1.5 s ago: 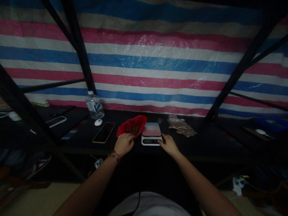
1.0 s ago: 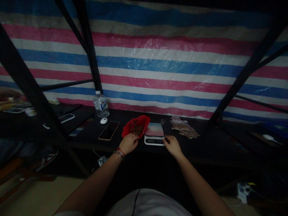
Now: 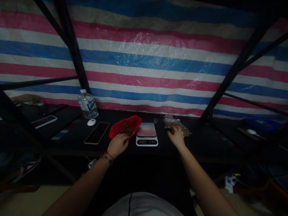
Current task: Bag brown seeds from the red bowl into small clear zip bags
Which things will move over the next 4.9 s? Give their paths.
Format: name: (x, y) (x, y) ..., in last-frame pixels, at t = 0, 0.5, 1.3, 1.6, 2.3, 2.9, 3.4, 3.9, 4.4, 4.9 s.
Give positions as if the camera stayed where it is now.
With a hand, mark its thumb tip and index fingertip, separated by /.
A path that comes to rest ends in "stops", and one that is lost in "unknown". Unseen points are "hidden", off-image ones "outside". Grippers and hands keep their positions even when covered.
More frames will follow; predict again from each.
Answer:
small clear zip bag: (169, 120) (168, 125) (167, 133) (162, 126) (144, 134) (144, 146) (144, 148) (143, 145) stops
left hand: (128, 140)/(131, 139) (129, 141)/(131, 140) (128, 140)/(130, 136) (124, 138)/(126, 136) (142, 137)/(140, 140) (146, 148)/(144, 151) (145, 147)/(144, 150) (139, 145)/(137, 150) (139, 145)/(142, 150) (143, 149)/(143, 152)

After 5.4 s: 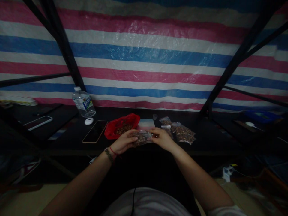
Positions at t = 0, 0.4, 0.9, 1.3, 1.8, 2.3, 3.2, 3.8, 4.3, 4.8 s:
small clear zip bag: (141, 137) (124, 125) (126, 120) (127, 120) (126, 120) (153, 124) (169, 129) (165, 135) (163, 132) (163, 132)
small clear zip bag: (167, 130) hidden hidden hidden hidden hidden hidden hidden (172, 129) (164, 121)
left hand: (138, 138)/(138, 132) (122, 125)/(121, 121) (123, 117)/(125, 115) (125, 116)/(127, 116) (123, 115)/(127, 113) (143, 125)/(141, 120) (142, 136)/(142, 134) (143, 138)/(143, 137) (142, 139)/(143, 139) (142, 136)/(142, 131)
right hand: (149, 139)/(145, 132) (155, 130)/(152, 126) (156, 131)/(153, 127) (156, 132)/(153, 129) (157, 133)/(153, 129) (151, 132)/(150, 130) (172, 123)/(172, 125) (166, 130)/(165, 131) (172, 132)/(169, 125) (168, 124)/(167, 122)

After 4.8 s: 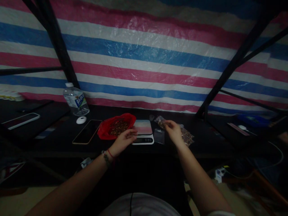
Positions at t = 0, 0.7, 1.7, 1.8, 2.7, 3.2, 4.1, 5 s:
small clear zip bag: (161, 122) (140, 139) (138, 144) (138, 144) (140, 143) (138, 142) (117, 123) (116, 124)
left hand: (137, 138)/(138, 133) (137, 138)/(135, 141) (141, 142)/(139, 144) (141, 142)/(139, 145) (138, 146)/(137, 148) (134, 142)/(135, 134) (113, 125)/(113, 122) (113, 124)/(113, 120)
right hand: (165, 125)/(164, 123) (145, 135)/(145, 134) (138, 146)/(133, 143) (139, 144)/(133, 142) (145, 144)/(139, 144) (143, 147)/(139, 139) (149, 135)/(146, 129) (149, 135)/(146, 132)

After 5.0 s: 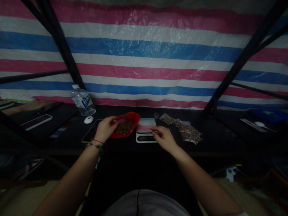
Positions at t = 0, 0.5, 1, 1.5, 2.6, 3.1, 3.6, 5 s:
small clear zip bag: (121, 122) (120, 123) (117, 118) (131, 130) hidden hidden hidden hidden
left hand: (117, 123)/(118, 118) (116, 122)/(116, 122) (115, 122)/(115, 121) (126, 132)/(129, 131) (119, 108)/(119, 109) (117, 107)/(118, 107) (118, 108)/(120, 107) (126, 128)/(128, 128)
right hand: (154, 133)/(150, 130) (154, 134)/(150, 133) (153, 134)/(150, 134) (149, 138)/(148, 127) (173, 124)/(172, 124) stops

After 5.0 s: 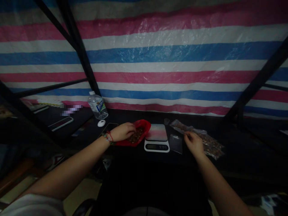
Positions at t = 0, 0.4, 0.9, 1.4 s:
red plastic bowl of seeds: (135, 134) (138, 132) (135, 115) (135, 129)
left hand: (134, 134)/(137, 135) (127, 138)/(128, 138) (128, 110)/(129, 111) (128, 141)/(128, 136)

